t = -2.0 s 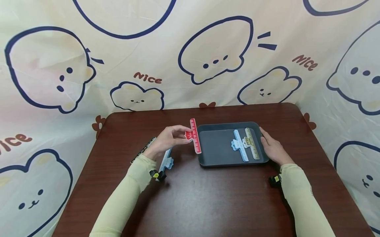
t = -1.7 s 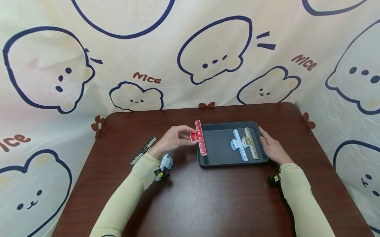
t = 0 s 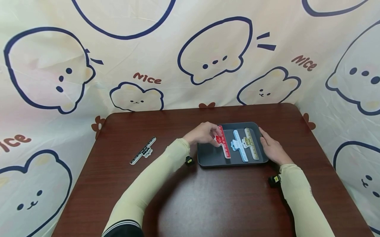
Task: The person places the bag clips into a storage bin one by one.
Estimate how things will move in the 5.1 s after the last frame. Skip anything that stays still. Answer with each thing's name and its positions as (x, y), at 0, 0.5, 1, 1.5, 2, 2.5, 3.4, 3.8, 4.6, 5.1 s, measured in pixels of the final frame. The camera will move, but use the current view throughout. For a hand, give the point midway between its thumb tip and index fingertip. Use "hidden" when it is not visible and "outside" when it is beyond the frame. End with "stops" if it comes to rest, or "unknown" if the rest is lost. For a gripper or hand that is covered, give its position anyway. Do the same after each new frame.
left hand: (217, 141) (219, 141) (221, 143) (222, 144) (223, 144) (222, 144) (208, 134) (185, 137) (171, 162) (173, 157)

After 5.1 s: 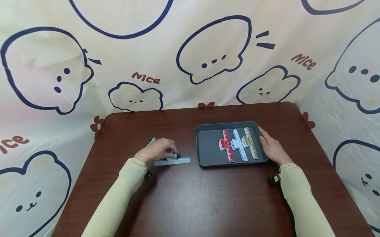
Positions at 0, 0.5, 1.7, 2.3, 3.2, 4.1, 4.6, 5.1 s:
light blue bag clip: (172, 161) (172, 160) (183, 140) (193, 140) (207, 141) (213, 144) (213, 145) (215, 148)
left hand: (173, 157) (171, 155) (176, 137) (185, 137) (198, 138) (205, 140) (205, 142) (207, 143)

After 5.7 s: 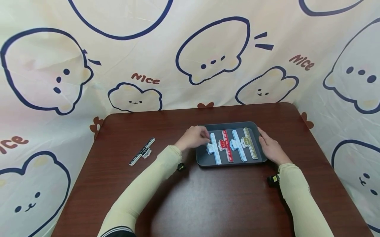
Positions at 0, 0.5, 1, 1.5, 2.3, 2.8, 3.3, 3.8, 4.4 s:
black piano-pattern bag clip: (142, 152) (142, 152) (142, 152) (145, 149) (146, 153) (156, 156) (157, 156) (158, 152) (165, 145)
left hand: (205, 139) (182, 135) (152, 146) (147, 150) (147, 153) (148, 147) (151, 152) (151, 149) (157, 144)

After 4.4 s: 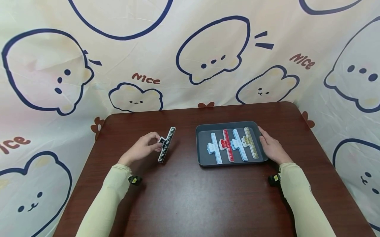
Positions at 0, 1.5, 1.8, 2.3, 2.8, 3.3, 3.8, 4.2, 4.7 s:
black piano-pattern bag clip: (166, 144) (180, 142) (184, 142) (191, 143) (195, 142) (200, 142) (203, 143) (204, 144) hidden
left hand: (157, 144) (171, 142) (174, 143) (181, 143) (186, 143) (191, 141) (194, 142) (195, 144) unknown

